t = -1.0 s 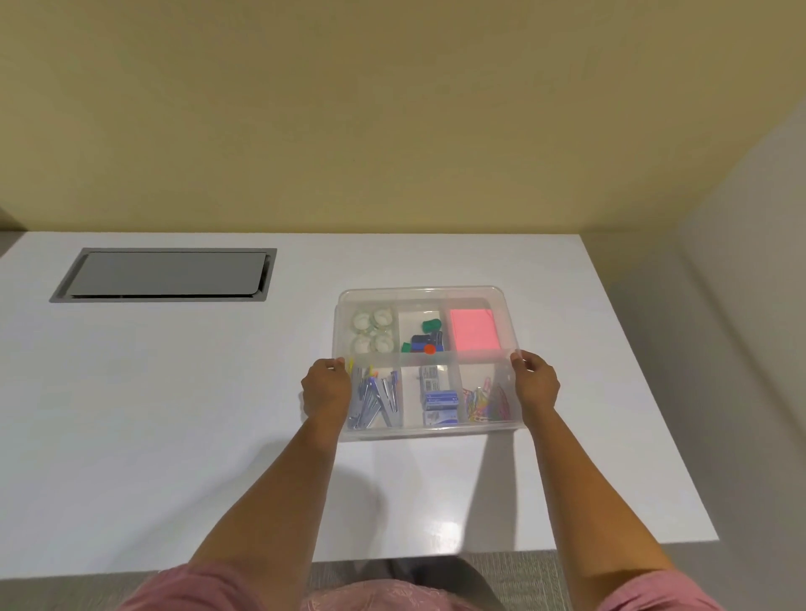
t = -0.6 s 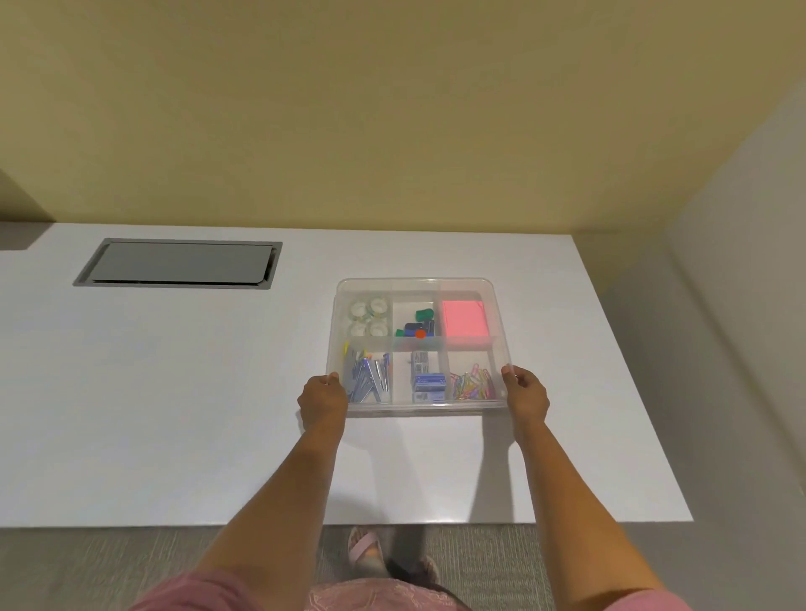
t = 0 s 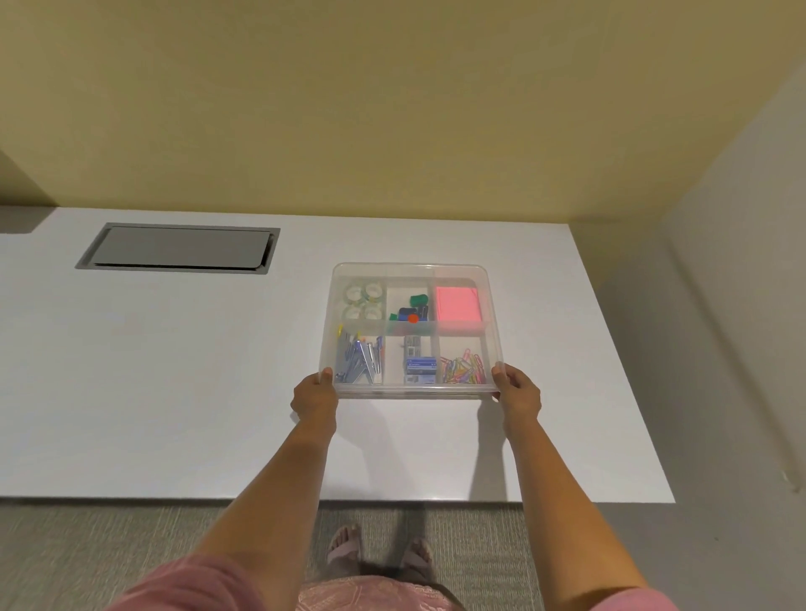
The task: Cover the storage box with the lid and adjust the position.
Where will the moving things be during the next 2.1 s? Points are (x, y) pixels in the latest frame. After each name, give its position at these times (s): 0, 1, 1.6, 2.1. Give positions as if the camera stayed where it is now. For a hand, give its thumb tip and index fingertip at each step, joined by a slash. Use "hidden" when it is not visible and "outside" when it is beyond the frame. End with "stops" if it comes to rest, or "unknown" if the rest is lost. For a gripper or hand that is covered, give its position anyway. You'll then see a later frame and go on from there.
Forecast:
left hand: (326, 370)/(336, 390) (377, 317)/(355, 290) (389, 313)/(366, 263) (390, 314)/(367, 262)
right hand: (496, 370)/(496, 368) (451, 313)/(469, 288) (440, 309)/(442, 267) (440, 309)/(442, 268)

